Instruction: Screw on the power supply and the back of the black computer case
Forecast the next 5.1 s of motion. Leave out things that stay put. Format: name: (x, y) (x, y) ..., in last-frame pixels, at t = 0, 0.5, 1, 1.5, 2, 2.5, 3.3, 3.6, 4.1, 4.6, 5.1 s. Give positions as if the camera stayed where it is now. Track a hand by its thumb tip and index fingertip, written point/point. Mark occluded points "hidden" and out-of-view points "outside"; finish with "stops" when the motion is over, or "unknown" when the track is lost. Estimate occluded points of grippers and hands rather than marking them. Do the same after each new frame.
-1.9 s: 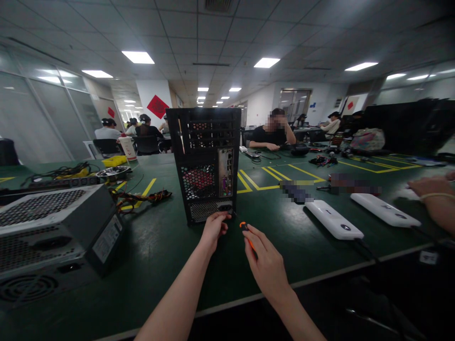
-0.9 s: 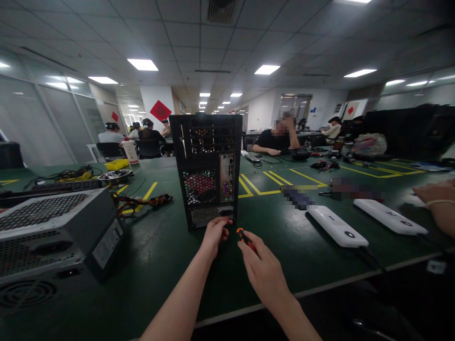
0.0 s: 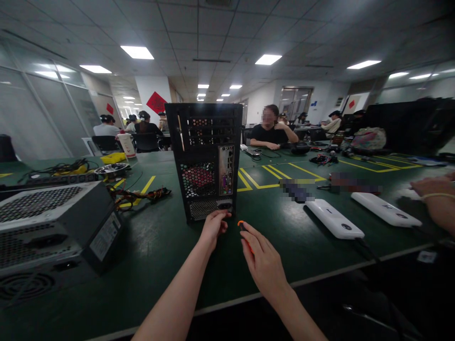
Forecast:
orange and black screwdriver: (241, 226) (243, 228) (244, 226) (244, 225) (244, 225) (259, 222) (273, 225) (271, 224) (270, 225) (262, 223) (253, 222)
right hand: (245, 243)/(239, 233) (246, 243)/(241, 231) (248, 239)/(242, 229) (247, 240)/(245, 226) (248, 240)/(243, 227) (266, 232)/(263, 223) (282, 235)/(279, 227) (283, 234)/(279, 227) (282, 235)/(279, 228) (268, 234)/(264, 225) (258, 233)/(254, 223)

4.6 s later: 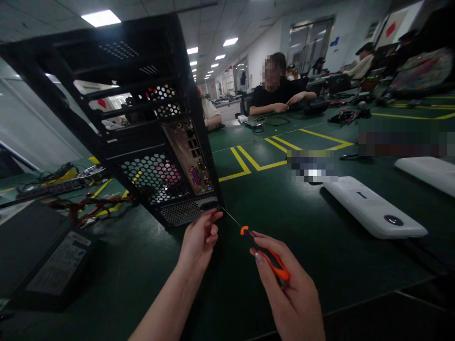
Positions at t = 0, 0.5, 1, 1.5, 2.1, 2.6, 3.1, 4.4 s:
orange and black screwdriver: (251, 238) (235, 238) (232, 238) (230, 238) (230, 240) (228, 240) stops
left hand: (214, 214)/(216, 210) (212, 215)/(214, 212) (211, 215)/(213, 211) (211, 215)/(214, 211) (211, 216)/(214, 211) (212, 215)/(214, 211) (212, 215)/(215, 210) (209, 206)/(216, 211)
right hand: (260, 257)/(254, 240) (243, 258)/(236, 241) (241, 260)/(235, 243) (239, 260)/(231, 247) (241, 265)/(226, 261) (235, 256)/(231, 243) (231, 262)/(224, 253) (232, 261)/(226, 251)

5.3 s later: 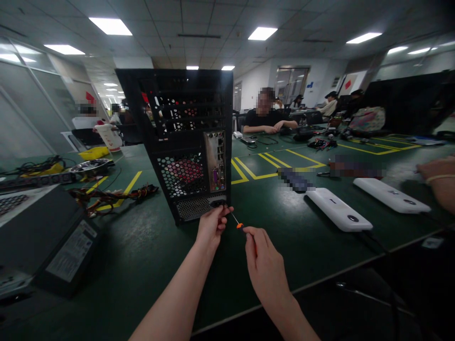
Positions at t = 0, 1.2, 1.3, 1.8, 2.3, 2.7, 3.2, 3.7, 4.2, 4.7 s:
orange and black screwdriver: (241, 227) (241, 232) (241, 231) (239, 232) (232, 235) (236, 226) (244, 230) (250, 227) (252, 229) (245, 229)
right hand: (250, 237)/(242, 233) (244, 231)/(240, 230) (242, 230)/(242, 229) (242, 233)/(237, 225) (234, 232)/(235, 236) (244, 235)/(235, 228) (245, 233)/(244, 229) (251, 231)/(250, 224) (252, 233)/(251, 227) (250, 234)/(245, 229)

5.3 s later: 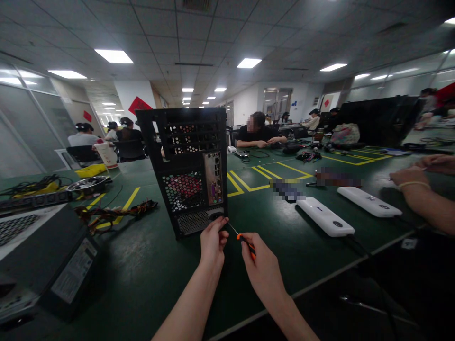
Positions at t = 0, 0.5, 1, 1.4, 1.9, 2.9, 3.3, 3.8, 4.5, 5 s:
orange and black screwdriver: (241, 239) (241, 238) (240, 239) (241, 238) (240, 237) (237, 234) (234, 227) (236, 226) (240, 228) (234, 237)
right hand: (246, 244)/(241, 238) (245, 243)/(240, 239) (244, 245)/(240, 237) (245, 244)/(239, 240) (249, 253)/(241, 239) (245, 248)/(235, 236) (235, 225)/(236, 224) (242, 232)/(240, 224) (246, 235)/(246, 228) (238, 247)/(238, 240)

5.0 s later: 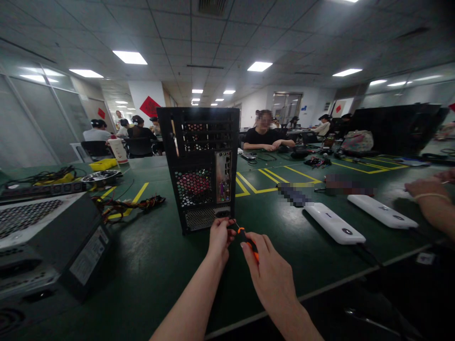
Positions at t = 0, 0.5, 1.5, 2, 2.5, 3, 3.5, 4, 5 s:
orange and black screwdriver: (242, 235) (240, 234) (248, 236) (250, 233) (250, 235) (255, 238) (279, 248) (283, 253) (273, 256)
left hand: (229, 222)/(228, 218) (230, 220)/(229, 218) (230, 221)/(231, 218) (230, 221)/(231, 218) (230, 219)/(231, 218) (231, 218)/(232, 217) (244, 215)/(245, 219) (249, 219)/(249, 221) (242, 221)/(245, 223)
right hand: (245, 245)/(245, 238) (244, 254)/(234, 245) (253, 247)/(247, 242) (257, 246)/(248, 240) (255, 246)/(250, 241) (260, 248)/(256, 243) (287, 264)/(285, 258) (291, 266)/(287, 261) (278, 274)/(272, 264)

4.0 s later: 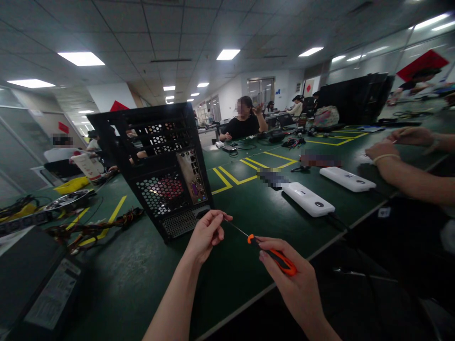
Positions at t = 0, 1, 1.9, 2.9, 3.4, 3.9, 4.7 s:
orange and black screwdriver: (256, 242) (248, 247) (230, 240) (231, 240) (228, 238) stops
small metal screw: (224, 219) (222, 219) (213, 216) hidden hidden hidden hidden
left hand: (223, 215)/(225, 217) (220, 218)/(223, 219) (207, 217)/(210, 216) (204, 218)/(201, 213) stops
right hand: (264, 253)/(260, 249) (254, 264)/(247, 255) (234, 247)/(229, 237) (235, 247)/(230, 237) (231, 245)/(227, 235) (231, 243)/(225, 235) (230, 241)/(225, 233)

